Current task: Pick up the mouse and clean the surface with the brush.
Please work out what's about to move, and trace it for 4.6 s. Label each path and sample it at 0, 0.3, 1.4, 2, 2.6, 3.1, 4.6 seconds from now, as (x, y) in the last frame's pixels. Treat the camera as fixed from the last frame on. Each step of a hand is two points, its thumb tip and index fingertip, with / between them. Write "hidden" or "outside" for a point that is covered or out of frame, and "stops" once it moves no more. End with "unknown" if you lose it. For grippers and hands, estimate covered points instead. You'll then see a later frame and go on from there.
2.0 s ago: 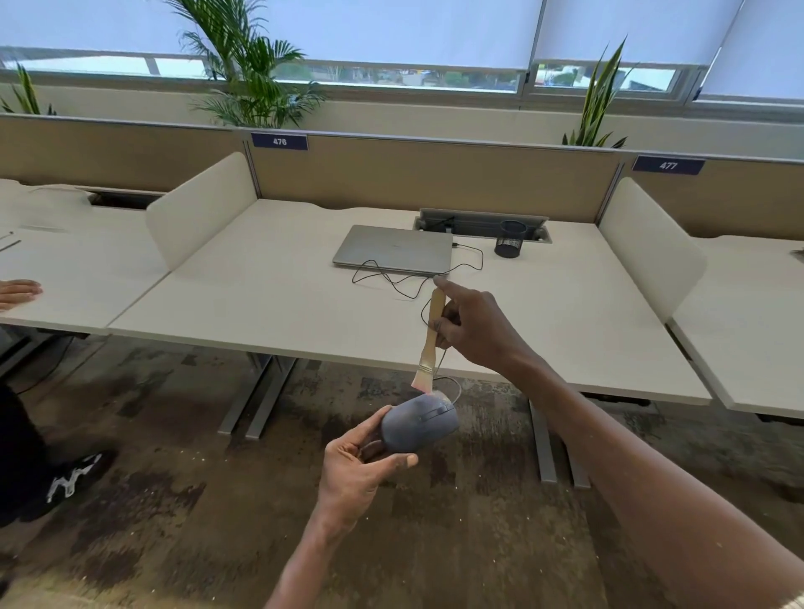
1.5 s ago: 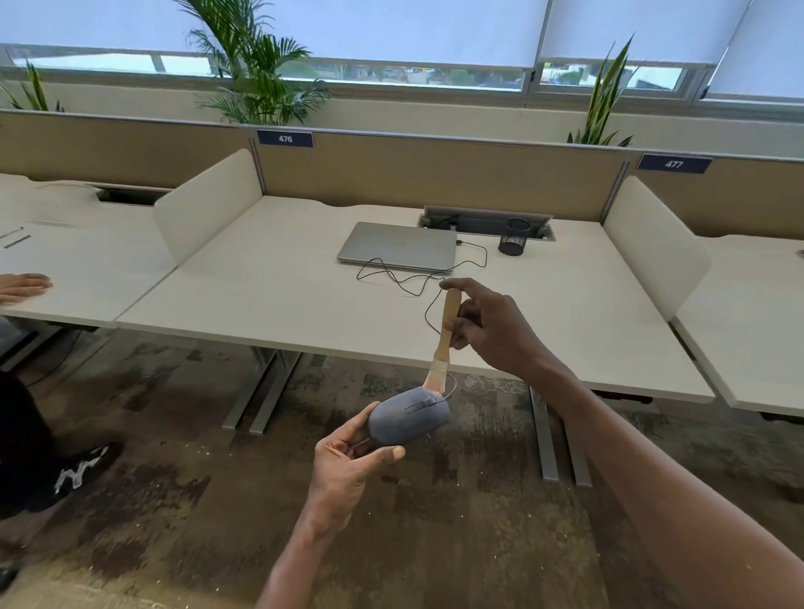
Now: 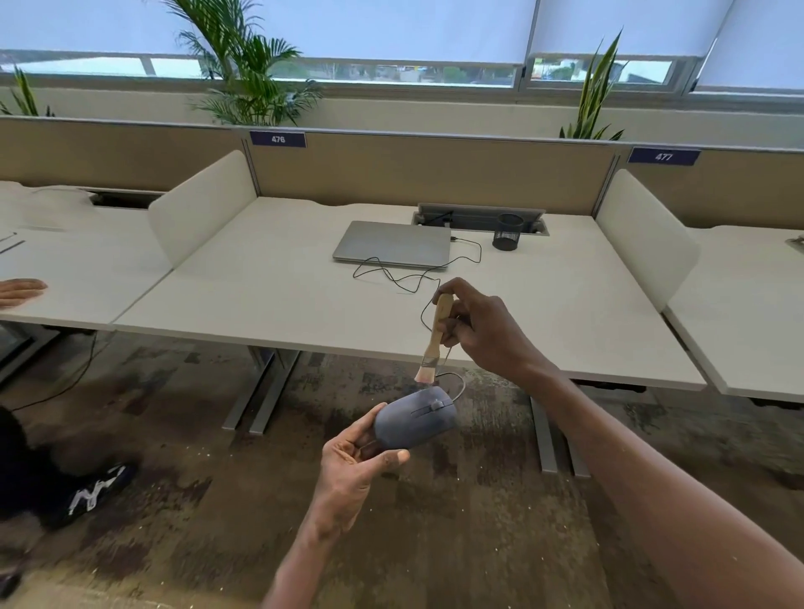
dark gray wired mouse: (415, 418) (411, 416) (407, 405) (414, 403) (417, 401) (413, 393) (409, 385)
small wooden-handled brush: (435, 340) (428, 349) (439, 333) (433, 336) (424, 339) (446, 329) (471, 310)
left hand: (412, 469)/(391, 412) (409, 465)/(387, 409) (407, 451)/(383, 398) (413, 448)/(388, 398) (413, 444)/(393, 393) (413, 437)/(389, 388) (413, 428)/(384, 382)
right hand: (461, 324)/(440, 306) (451, 327)/(431, 309) (463, 315)/(443, 298) (454, 316)/(435, 301) (435, 320)/(436, 301) (455, 308)/(459, 284) (480, 302)/(482, 275)

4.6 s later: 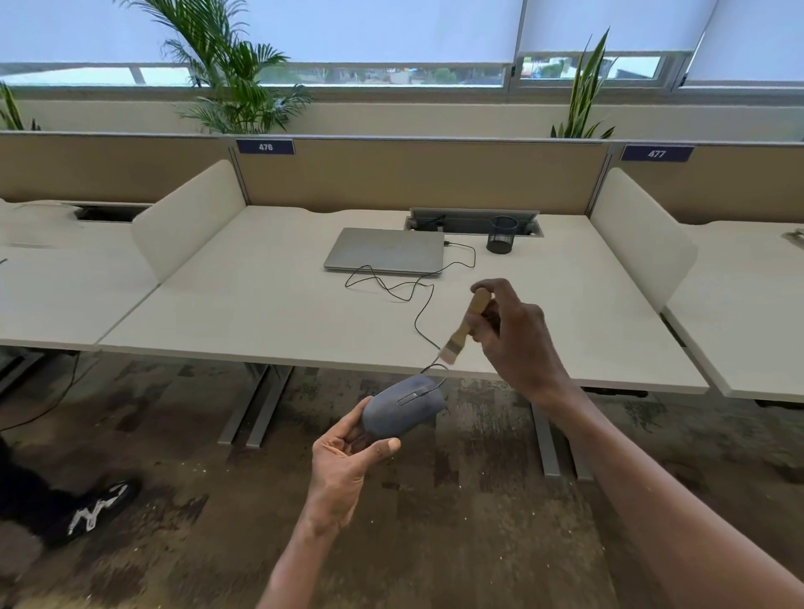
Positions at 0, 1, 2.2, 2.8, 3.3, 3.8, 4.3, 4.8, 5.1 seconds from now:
dark gray wired mouse: (402, 407) (402, 424) (396, 397) (403, 397) (410, 409) (411, 412) (405, 410) (400, 405) (400, 403)
small wooden-handled brush: (465, 326) (372, 383) (415, 385) (464, 351) (403, 363) (394, 354) (417, 342) (441, 340) (458, 335)
left hand: (407, 456)/(377, 403) (411, 452)/(396, 412) (405, 437)/(375, 392) (402, 444)/(378, 395) (409, 452)/(383, 401) (408, 459)/(383, 406) (403, 458)/(379, 405) stops
right hand: (473, 317)/(475, 289) (380, 376)/(359, 354) (424, 372)/(425, 356) (476, 342)/(483, 314) (402, 350)/(394, 310) (395, 334)/(391, 307) (418, 325)/(417, 289) (451, 322)/(454, 286) (469, 317)/(477, 283)

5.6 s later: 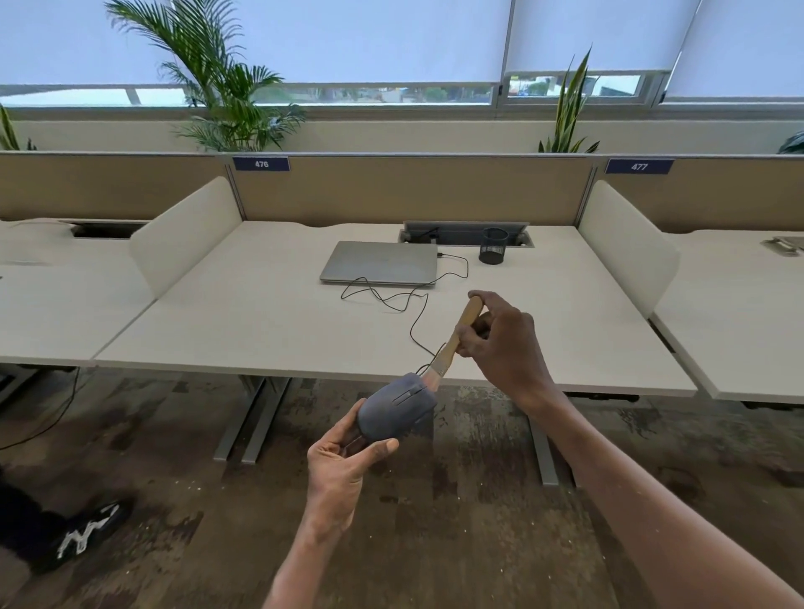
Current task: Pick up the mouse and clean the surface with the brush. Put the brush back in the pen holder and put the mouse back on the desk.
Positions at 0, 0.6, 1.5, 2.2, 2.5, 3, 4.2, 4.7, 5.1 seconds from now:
dark gray wired mouse: (396, 407) (398, 403) (459, 401) (521, 352) (508, 310) (488, 267) (499, 267) stops
small wooden-handled brush: (452, 343) (467, 354) (549, 369) (597, 324) (583, 284) (542, 234) (499, 234) (495, 239) (501, 228)
left hand: (405, 457)/(377, 406) (404, 453)/(374, 402) (472, 441)/(430, 407) (547, 376)/(495, 365) (526, 329)/(487, 320) (503, 282)/(474, 275) (514, 280)/(491, 273) (515, 277)/(493, 270) (514, 273)/(492, 269)
right hand: (462, 325)/(468, 293) (474, 339)/(482, 307) (555, 360)/(562, 332) (602, 317)/(606, 289) (588, 277)/(590, 255) (558, 224)/(551, 219) (506, 223)/(499, 219) (501, 224)/(494, 221) (513, 220)/(512, 218)

